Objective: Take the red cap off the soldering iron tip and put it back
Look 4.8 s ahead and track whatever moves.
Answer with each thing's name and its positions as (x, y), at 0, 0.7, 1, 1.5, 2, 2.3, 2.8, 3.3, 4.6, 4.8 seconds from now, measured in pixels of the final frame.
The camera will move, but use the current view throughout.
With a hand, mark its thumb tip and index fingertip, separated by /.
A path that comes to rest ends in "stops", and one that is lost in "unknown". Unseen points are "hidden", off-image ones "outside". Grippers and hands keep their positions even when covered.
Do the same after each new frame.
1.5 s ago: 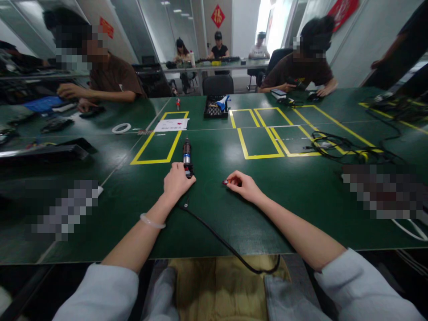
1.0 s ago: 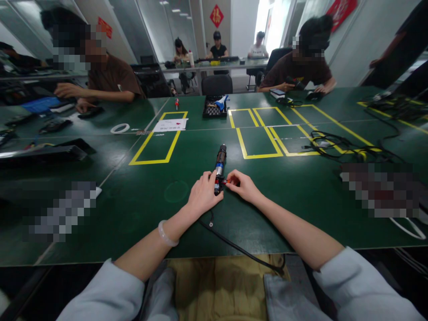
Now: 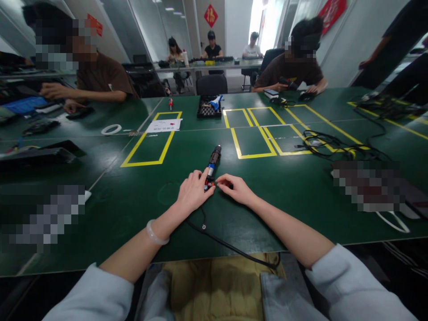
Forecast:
black corded soldering iron with blue label: (212, 167) (154, 154) (142, 153) (141, 156) (141, 156) (141, 156) (141, 156) (141, 156) (169, 157) (172, 158)
small red cap: (211, 184) (160, 169) (142, 164) (182, 169) (217, 187) (218, 185) (219, 184) stops
left hand: (214, 186)/(209, 170) (158, 169)/(150, 161) (147, 165)/(137, 160) (181, 164)/(182, 166) (219, 186)/(223, 178) (218, 186)/(218, 183) stops

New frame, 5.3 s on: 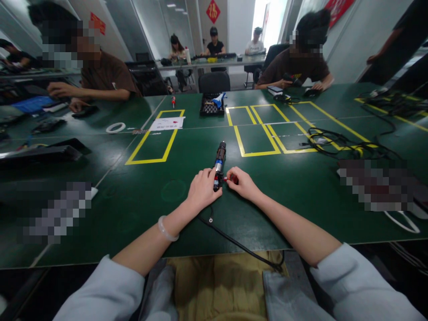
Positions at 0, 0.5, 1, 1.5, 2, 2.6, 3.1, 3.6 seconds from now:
black corded soldering iron with blue label: (219, 165) (221, 166) (220, 162) (176, 155) (149, 148) (147, 153) stops
small red cap: (225, 179) (223, 181) (218, 180) (181, 170) (150, 163) (218, 177) (223, 183) (224, 181)
left hand: (219, 188)/(217, 171) (224, 189)/(220, 170) (221, 182)/(218, 164) (178, 171)/(171, 158) (156, 162)/(145, 157) (217, 179)/(220, 165) (222, 186)/(226, 168) (223, 185)/(225, 176)
right hand: (229, 182)/(229, 181) (226, 180)/(226, 184) (228, 179)/(225, 179) (228, 180)/(225, 181) (228, 182)/(225, 183) (226, 184)/(222, 175) (225, 186)/(224, 183) (225, 181)/(225, 182)

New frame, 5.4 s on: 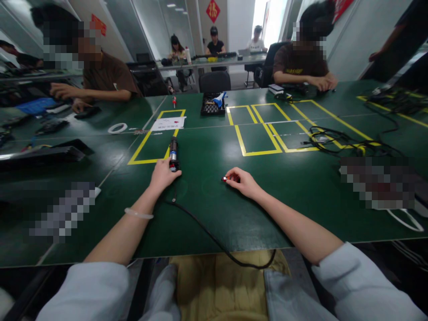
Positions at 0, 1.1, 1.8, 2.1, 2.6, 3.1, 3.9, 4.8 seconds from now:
black corded soldering iron with blue label: (174, 155) (222, 165) (180, 157) (152, 153) (145, 149) (142, 154) stops
left hand: (185, 172)/(178, 162) (225, 185)/(219, 167) (182, 171)/(175, 159) (156, 166)/(146, 158) (151, 159)/(147, 161) (224, 180)/(226, 169) (223, 184)/(223, 182) (215, 177)/(215, 175)

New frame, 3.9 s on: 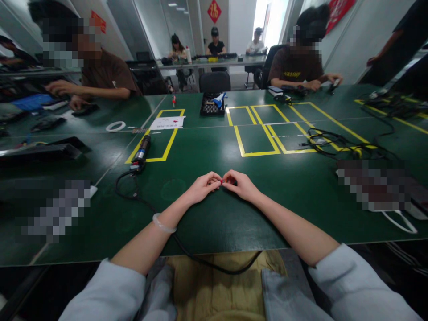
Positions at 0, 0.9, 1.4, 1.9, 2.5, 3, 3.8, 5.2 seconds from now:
black corded soldering iron with blue label: (140, 153) (140, 153) (142, 152) (168, 156) (218, 165) (220, 166) (184, 157) (139, 155)
small red cap: (222, 181) (222, 182) (221, 184) (221, 184) (223, 181) (221, 183) (181, 173) (220, 184)
left hand: (221, 184)/(222, 182) (213, 177)/(214, 175) (149, 167)/(137, 159) unknown

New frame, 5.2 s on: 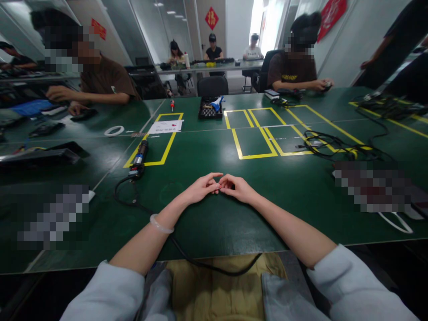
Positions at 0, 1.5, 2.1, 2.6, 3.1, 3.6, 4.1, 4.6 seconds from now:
black corded soldering iron with blue label: (139, 158) (139, 158) (139, 158) (142, 151) (142, 157) (185, 160) (214, 169) (217, 169)
left hand: (221, 186)/(224, 175) (221, 189)/(222, 181) (219, 186)/(220, 184) (160, 166)/(147, 155) (151, 173)/(141, 167) (194, 177)/(185, 168) (217, 191)/(213, 174) (220, 190)/(217, 173)

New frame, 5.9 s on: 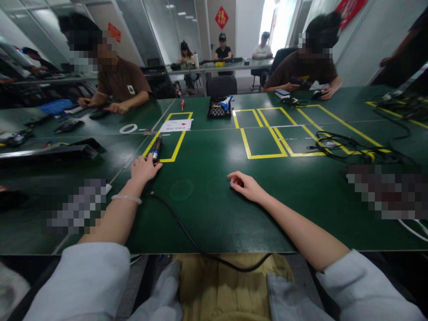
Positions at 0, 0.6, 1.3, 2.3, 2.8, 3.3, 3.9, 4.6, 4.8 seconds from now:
black corded soldering iron with blue label: (156, 151) (154, 155) (154, 155) (154, 155) (154, 155) (154, 153) (192, 160) (226, 169) (226, 169)
left hand: (162, 164)/(153, 158) (190, 159)/(189, 159) (232, 185)/(230, 181) (231, 183)/(231, 180) (187, 162)/(181, 152) (159, 169)/(150, 162) (196, 178)/(190, 167) (226, 191)/(224, 175) (227, 191)/(224, 174)

